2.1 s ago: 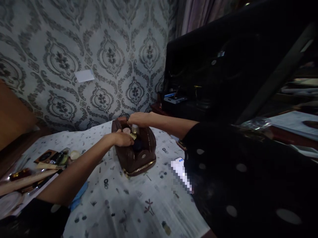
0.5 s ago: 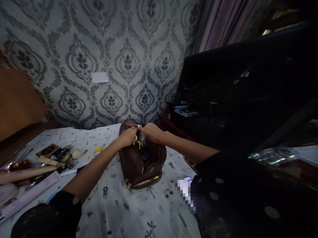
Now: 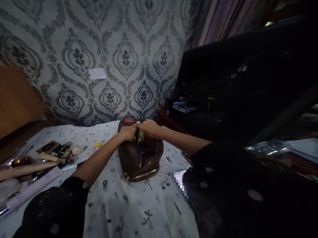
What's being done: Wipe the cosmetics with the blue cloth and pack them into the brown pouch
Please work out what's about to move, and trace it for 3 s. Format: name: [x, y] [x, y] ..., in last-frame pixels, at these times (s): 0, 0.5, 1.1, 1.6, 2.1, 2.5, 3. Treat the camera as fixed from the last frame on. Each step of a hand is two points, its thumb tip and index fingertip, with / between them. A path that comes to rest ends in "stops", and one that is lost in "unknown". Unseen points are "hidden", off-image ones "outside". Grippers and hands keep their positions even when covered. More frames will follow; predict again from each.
right hand: [143, 130]/[139, 128] [141, 129]/[138, 128] [140, 131]/[139, 133] [150, 148]/[149, 148] [142, 148]/[139, 145] [141, 148]/[139, 148] [134, 139]/[133, 141]

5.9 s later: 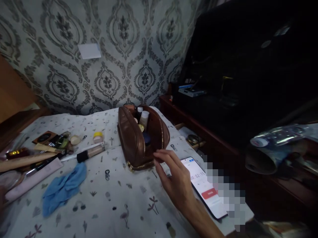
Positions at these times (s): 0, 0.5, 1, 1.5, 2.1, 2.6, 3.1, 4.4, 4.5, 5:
square gold compact with black round center: [46, 138] [46, 138] [46, 138] [46, 138] [46, 138] [38, 135] [49, 146] [81, 178] [81, 177] [87, 181]
right hand: [156, 161]/[152, 156] [161, 169]/[155, 165] [154, 173]/[148, 168] [83, 187]/[80, 181] [84, 189]/[76, 188] [86, 189]/[77, 190] [85, 189]/[77, 190] [88, 189]/[85, 170] [87, 189]/[86, 171] [83, 191]/[90, 167]

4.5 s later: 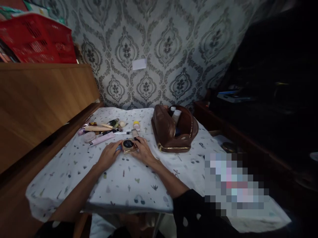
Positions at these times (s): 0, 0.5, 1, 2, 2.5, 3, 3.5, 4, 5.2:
blue cloth: [119, 148] [120, 147] [131, 141] [121, 142] [121, 140] [120, 138] [121, 143] [121, 143] [120, 138]
left hand: [119, 149]/[122, 141] [116, 147]/[123, 145] [131, 143]/[134, 139] [125, 139]/[123, 145] [126, 139]/[128, 140] [124, 137]/[127, 138] [126, 140]/[127, 142] [125, 139]/[121, 146] [120, 132]/[121, 130]
right hand: [131, 152]/[131, 142] [130, 152]/[134, 140] [129, 153]/[132, 140] [127, 153]/[132, 137] [129, 155]/[132, 135] [131, 146]/[131, 143] [129, 147]/[130, 143] [129, 146]/[132, 138] [128, 147]/[133, 142]

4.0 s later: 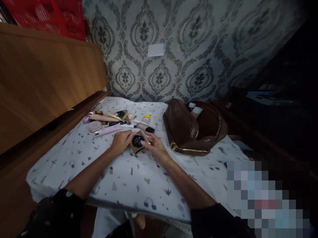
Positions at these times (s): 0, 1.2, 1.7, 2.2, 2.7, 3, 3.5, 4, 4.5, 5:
blue cloth: [129, 136] [130, 131] [139, 140] [132, 139] [133, 137] [134, 139] [129, 141] [133, 143] [130, 142] [134, 139]
square gold compact with black round center: [139, 142] [138, 145] [141, 147] [142, 144] [145, 139] [146, 136] [144, 140] [144, 138] [142, 137] [145, 138]
left hand: [135, 132]/[129, 140] [132, 125]/[133, 123] [141, 139]/[143, 137] [134, 134]/[137, 130] [134, 134]/[136, 133] [139, 139]/[140, 131] [135, 134]/[136, 130] [139, 141]/[139, 128] [135, 134]/[134, 132] [140, 142]/[138, 125]
right hand: [141, 141]/[143, 133] [140, 143]/[145, 138] [142, 143]/[145, 137] [144, 141]/[145, 136] [149, 135]/[151, 134] [152, 134]/[154, 134] [144, 142]/[145, 132] [149, 136]/[150, 135] [146, 140]/[147, 131] [145, 140]/[149, 131]

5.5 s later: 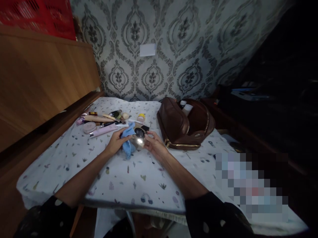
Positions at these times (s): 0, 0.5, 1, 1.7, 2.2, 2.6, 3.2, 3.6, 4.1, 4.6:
blue cloth: [128, 140] [127, 138] [134, 137] [138, 137] [135, 138] [135, 137] [130, 143] [126, 146] [124, 146] [133, 130]
square gold compact with black round center: [139, 137] [138, 136] [144, 131] [146, 131] [146, 134] [146, 132] [138, 130] [136, 131] [137, 130] [141, 131]
left hand: [132, 135]/[132, 128] [128, 132]/[128, 128] [133, 138]/[138, 128] [134, 144]/[141, 130] [135, 144]/[140, 130] [137, 140]/[140, 134] [134, 136]/[135, 131] [129, 130]/[130, 134] [130, 134]/[128, 142] [135, 134]/[138, 131]
right hand: [144, 135]/[147, 133] [139, 139]/[140, 135] [142, 136]/[146, 134] [143, 138]/[140, 137] [143, 139]/[142, 132] [142, 137]/[144, 132] [140, 136]/[143, 131] [143, 133]/[144, 133] [142, 135]/[142, 128] [141, 135]/[144, 128]

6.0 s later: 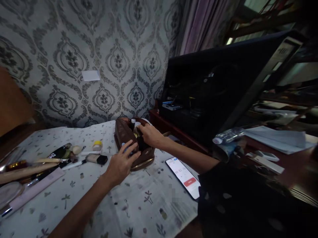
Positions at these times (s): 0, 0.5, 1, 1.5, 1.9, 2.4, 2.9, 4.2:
blue cloth: [124, 145] [126, 149] [128, 152] [127, 151] [129, 153] [127, 152] [127, 151] [121, 161]
left hand: [129, 157]/[139, 153] [129, 157]/[139, 153] [128, 158]/[139, 153] [128, 158]/[139, 153] [128, 158]/[139, 153] [128, 159]/[140, 153] [127, 159]/[139, 153] [118, 166]/[129, 158]
right hand: [144, 135]/[139, 130] [144, 137]/[140, 132] [143, 137]/[140, 136] [142, 137]/[141, 137] [142, 136]/[141, 137] [142, 136]/[140, 137] [148, 145]/[148, 147] [154, 163]/[147, 161]

